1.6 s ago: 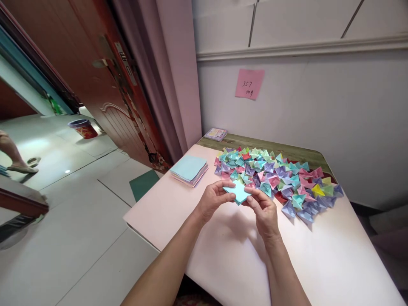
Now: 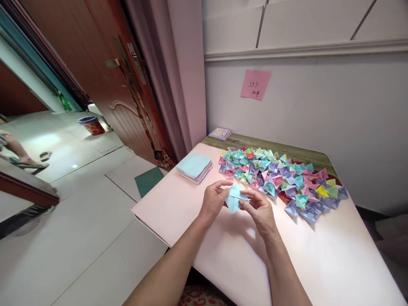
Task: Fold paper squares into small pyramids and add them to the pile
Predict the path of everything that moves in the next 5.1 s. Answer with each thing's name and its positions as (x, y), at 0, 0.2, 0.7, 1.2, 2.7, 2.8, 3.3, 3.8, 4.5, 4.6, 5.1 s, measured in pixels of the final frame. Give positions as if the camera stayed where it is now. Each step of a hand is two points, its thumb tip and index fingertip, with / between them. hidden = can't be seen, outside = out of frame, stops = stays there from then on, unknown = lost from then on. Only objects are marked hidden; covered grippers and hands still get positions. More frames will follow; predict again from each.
light blue folded paper pyramid: (235, 198) (235, 200) (240, 194) (238, 199) (245, 205) (244, 205) (246, 199) (250, 204) (243, 195) (242, 194) (236, 197)
left hand: (232, 191)/(234, 186) (231, 191)/(235, 187) (242, 200)/(241, 191) (240, 197)/(241, 192) (242, 203)/(243, 206) (242, 203)/(241, 206) (245, 195)/(243, 193) (243, 203)/(245, 199) (244, 197)/(241, 201) (242, 197)/(238, 201) (239, 189)/(235, 188)
right hand: (240, 201)/(242, 191) (238, 206)/(240, 193) (243, 200)/(245, 191) (241, 200)/(241, 199) (248, 198)/(242, 200) (247, 198)/(242, 200) (243, 199)/(241, 195) (244, 202)/(243, 196) (247, 193)/(246, 195) (246, 193)/(245, 194) (242, 199)/(240, 193)

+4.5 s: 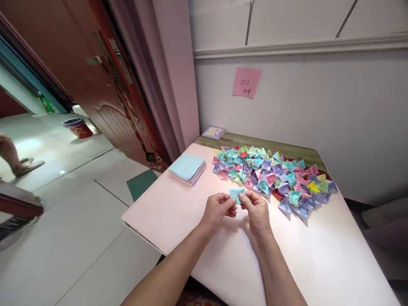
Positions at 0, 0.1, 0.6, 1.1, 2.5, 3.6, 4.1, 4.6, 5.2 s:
light blue folded paper pyramid: (237, 196) (236, 196) (229, 199) (232, 198) (224, 207) (222, 212) (224, 207) (220, 209) (221, 210)
left hand: (238, 198)/(234, 202) (236, 198)/(232, 203) (232, 190)/(228, 189) (235, 192)/(230, 194) (222, 204)/(222, 206) (219, 209)/(220, 203) (220, 206)/(221, 209) (218, 215)/(218, 204) (220, 217)/(220, 215)
right hand: (240, 194)/(240, 196) (240, 194)/(238, 195) (235, 200)/(234, 194) (239, 198)/(238, 194) (228, 203)/(229, 206) (227, 208)/(230, 210) (232, 210)/(229, 210) (230, 215)/(228, 216) (229, 217)/(222, 209)

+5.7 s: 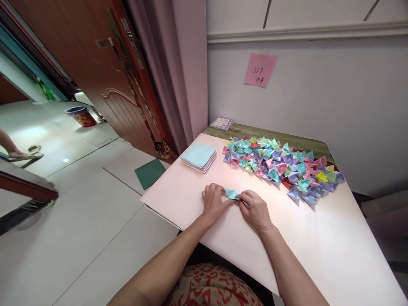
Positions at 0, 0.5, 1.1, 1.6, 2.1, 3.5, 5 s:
light blue folded paper pyramid: (231, 195) (236, 197) (235, 194) (236, 194) (247, 165) (266, 148) (267, 150)
left hand: (230, 201)/(224, 193) (237, 204)/(235, 199) (230, 195)/(232, 193) (229, 196)/(231, 195) (250, 160)/(244, 166) (267, 150)/(260, 151) (274, 147)/(265, 146)
right hand: (240, 200)/(236, 198) (243, 201)/(242, 200) (241, 194)/(241, 196) (239, 199)/(240, 197) (250, 161)/(251, 166) (272, 151)/(270, 155) (272, 154)/(275, 154)

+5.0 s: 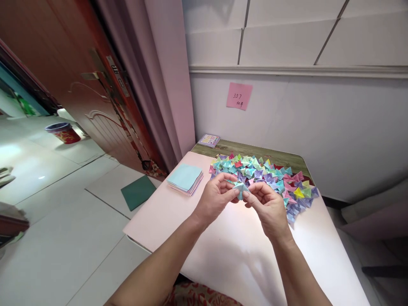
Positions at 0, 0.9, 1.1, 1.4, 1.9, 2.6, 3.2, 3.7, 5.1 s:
light blue folded paper pyramid: (240, 190) (243, 194) (242, 194) (243, 193) (240, 188) (237, 193) (234, 198) (221, 205) (229, 189)
left hand: (244, 190)/(238, 185) (245, 195)/(242, 198) (243, 193)/(240, 200) (245, 193)/(243, 197) (243, 193)/(242, 195) (239, 197)/(239, 197) (234, 194)/(232, 198) (220, 194)/(217, 204) (231, 195)/(226, 184)
right hand: (244, 194)/(248, 192) (244, 197)/(244, 192) (244, 197)/(244, 192) (247, 197)/(245, 191) (245, 197)/(240, 194) (240, 200)/(239, 189) (234, 197)/(234, 200) (234, 206)/(236, 199) (234, 193)/(235, 192)

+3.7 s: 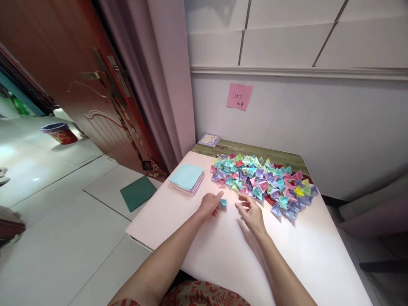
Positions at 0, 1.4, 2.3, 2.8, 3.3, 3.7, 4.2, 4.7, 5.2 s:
light blue folded paper pyramid: (223, 203) (232, 187) (238, 192) (230, 195) (227, 195) (230, 203) (233, 203) (236, 199) (235, 199)
left hand: (223, 193)/(220, 202) (235, 193)/(229, 183) (234, 192)/(233, 190) (232, 197)/(230, 192) (224, 197)/(230, 190) (225, 197)/(232, 193) (229, 200)/(234, 200) (235, 199)/(234, 201) (230, 201)/(233, 199)
right hand: (237, 204)/(239, 197) (238, 190)/(238, 190) (246, 191)/(244, 192) (236, 199)/(234, 196) (233, 199)/(232, 194) (232, 200)/(231, 203) (233, 207)/(232, 202) (237, 203)/(237, 198) (240, 199)/(237, 197)

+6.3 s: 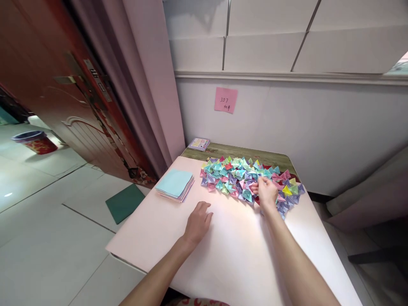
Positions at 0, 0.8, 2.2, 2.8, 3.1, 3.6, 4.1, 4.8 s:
light blue paper square: (175, 181) (175, 184) (223, 229) (222, 218) (225, 218) (217, 205) (219, 206) (229, 210)
left hand: (209, 213)/(212, 207) (181, 199)/(181, 193) (206, 246)/(216, 226) (211, 226)/(207, 209) (210, 215)/(203, 205) (221, 206)/(218, 205) (224, 211)/(224, 211) (226, 214)/(224, 218)
right hand: (258, 176)/(256, 178) (242, 216)/(242, 217) (243, 236)/(232, 232) (229, 220)/(237, 210) (231, 216)/(238, 217) (240, 208)/(237, 198) (232, 219)/(234, 216) (230, 217)/(229, 213)

